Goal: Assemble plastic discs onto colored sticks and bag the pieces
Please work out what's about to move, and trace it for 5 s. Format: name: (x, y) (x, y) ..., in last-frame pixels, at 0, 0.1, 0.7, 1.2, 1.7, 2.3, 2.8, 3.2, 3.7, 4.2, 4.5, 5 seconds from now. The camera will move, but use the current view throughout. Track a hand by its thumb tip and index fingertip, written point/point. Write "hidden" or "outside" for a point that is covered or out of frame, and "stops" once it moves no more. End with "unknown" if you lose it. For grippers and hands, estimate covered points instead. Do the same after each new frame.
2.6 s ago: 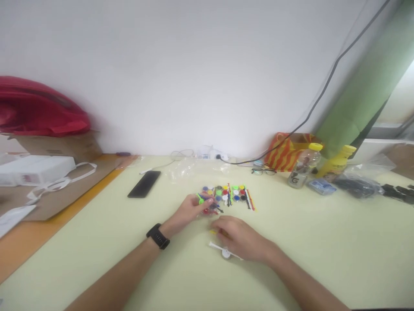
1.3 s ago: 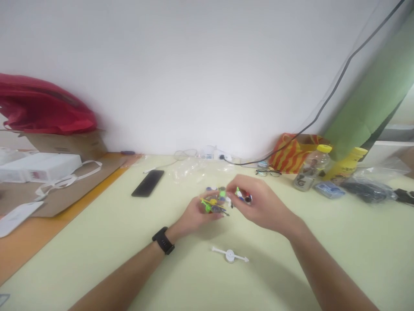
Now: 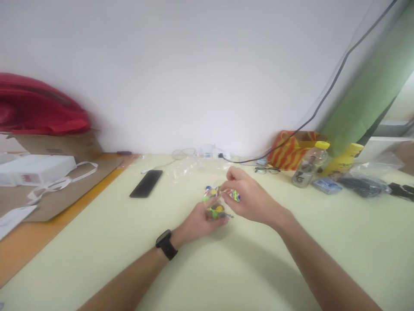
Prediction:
clear plastic bag of colored pieces: (217, 208) (217, 208) (224, 220) (228, 229) (228, 229) (228, 224) (227, 225) (229, 234) (228, 237) (228, 232) (227, 229) (227, 224)
yellow stick with disc: (219, 209) (219, 209) (223, 217) (227, 225) (226, 225) (225, 220) (224, 222) (227, 230) (227, 233) (225, 229) (224, 226) (225, 222)
left hand: (229, 220)/(230, 203) (229, 219)/(229, 201) (228, 213)/(232, 210) (227, 214)/(225, 212) (220, 207)/(221, 207) (215, 200)/(218, 201) (219, 204)/(219, 199) (224, 208)/(223, 203) (226, 212)/(226, 214) (222, 209)/(223, 207) (221, 208)/(222, 204) (219, 206)/(222, 205)
right hand: (225, 193)/(224, 198) (228, 191)/(223, 192) (232, 207)/(229, 203) (231, 206)/(232, 209) (234, 205)/(231, 204) (242, 201)/(235, 204) (237, 203)/(233, 200) (234, 205)/(233, 208) (231, 209)/(230, 213) (234, 209)/(233, 207) (236, 206)/(234, 204) (241, 205)/(234, 205)

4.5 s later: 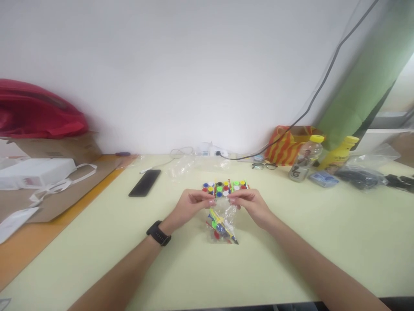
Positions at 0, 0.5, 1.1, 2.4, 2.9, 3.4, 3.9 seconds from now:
clear plastic bag of colored pieces: (222, 222) (222, 218) (221, 219) (222, 214) (221, 211) (226, 218) (227, 224)
yellow stick with disc: (219, 219) (220, 216) (220, 215) (221, 210) (220, 206) (225, 213) (227, 219)
left hand: (215, 203)/(217, 199) (214, 200)/(217, 199) (214, 199)/(215, 202) (212, 198)/(212, 199) (209, 196)/(212, 196) (218, 203)/(221, 200) (217, 207)/(213, 212)
right hand: (230, 200)/(228, 198) (235, 199)/(229, 199) (229, 198)/(229, 201) (232, 198)/(229, 200) (235, 197)/(229, 198) (229, 202)/(228, 204) (228, 207)/(230, 215)

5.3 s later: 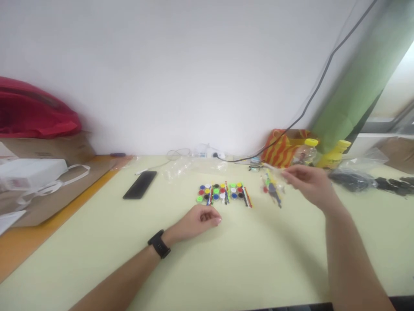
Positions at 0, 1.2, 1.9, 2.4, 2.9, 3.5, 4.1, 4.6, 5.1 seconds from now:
clear plastic bag of colored pieces: (272, 185) (301, 195) stops
left hand: (222, 221)/(221, 224) (221, 218)/(219, 209) (221, 219)/(217, 222) (221, 219)/(216, 222) (222, 218)/(217, 223) (220, 216)/(215, 218) stops
right hand: (283, 174)/(284, 179) (235, 213)/(234, 213) (227, 216)/(238, 233) (228, 215)/(238, 234) (230, 214)/(240, 234) (228, 223)/(235, 239) (232, 219)/(235, 240) (237, 209)/(239, 236) (238, 207)/(239, 235)

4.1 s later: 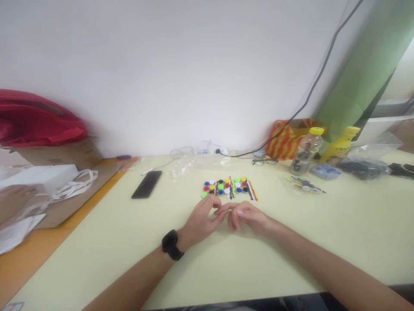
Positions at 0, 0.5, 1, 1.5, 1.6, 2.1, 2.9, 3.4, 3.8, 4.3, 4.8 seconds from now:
black plastic stick: (250, 190) (250, 190) (250, 190) (250, 190) (250, 190) (250, 190) (250, 187) (255, 181) (253, 184) (252, 180) (252, 173)
left hand: (223, 212)/(221, 212) (224, 211)/(222, 210) (224, 211)/(220, 210) (224, 211)/(221, 210) (224, 211)/(219, 209) (222, 213)/(223, 213) (225, 217)/(227, 214) (225, 219)/(227, 217) (225, 220)/(227, 220) stops
right hand: (236, 212)/(240, 233) (240, 202)/(244, 229) (241, 201)/(244, 228) (241, 203)/(243, 229) (242, 202)/(242, 226) (259, 184)/(258, 180) (255, 196)/(255, 192) (260, 191)/(258, 189) (257, 191)/(259, 193) (260, 185)/(259, 186) (257, 182)/(251, 182)

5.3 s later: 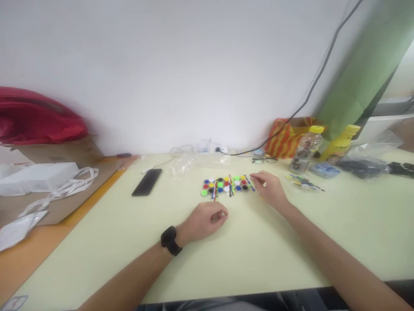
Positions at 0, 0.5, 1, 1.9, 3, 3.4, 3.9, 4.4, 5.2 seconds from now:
black plastic stick: (256, 178) (251, 182) (249, 185) (228, 205) (220, 208) (219, 207) (223, 204) (226, 206) (223, 203)
black plastic disc: (245, 187) (245, 187) (245, 187) (224, 214) (221, 206) (222, 205) stops
left hand: (224, 218)/(227, 219) (224, 218)/(227, 219) (225, 219)/(227, 219) (231, 219)/(227, 214) (227, 210)/(224, 208) (220, 202)/(224, 205) (222, 202)/(221, 198) (225, 208)/(223, 203) (223, 205)/(222, 203)
right hand: (254, 178)/(250, 178) (254, 184)/(253, 187) (255, 190)/(255, 193) (238, 204)/(229, 208) (232, 208)/(231, 209) (233, 203)/(230, 203) (234, 205)/(236, 207) (228, 210)/(235, 214) (233, 205)/(249, 216)

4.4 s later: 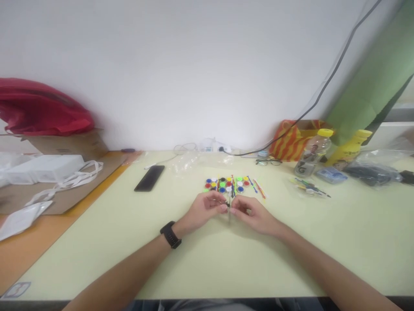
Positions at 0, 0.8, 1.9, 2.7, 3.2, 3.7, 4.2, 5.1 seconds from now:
right hand: (231, 210)/(237, 215) (236, 206)/(251, 218) (241, 222)/(246, 214) (238, 215)/(231, 202) (232, 207)/(239, 214) (236, 205)/(231, 199) (233, 207)/(243, 217) (236, 197)/(232, 192)

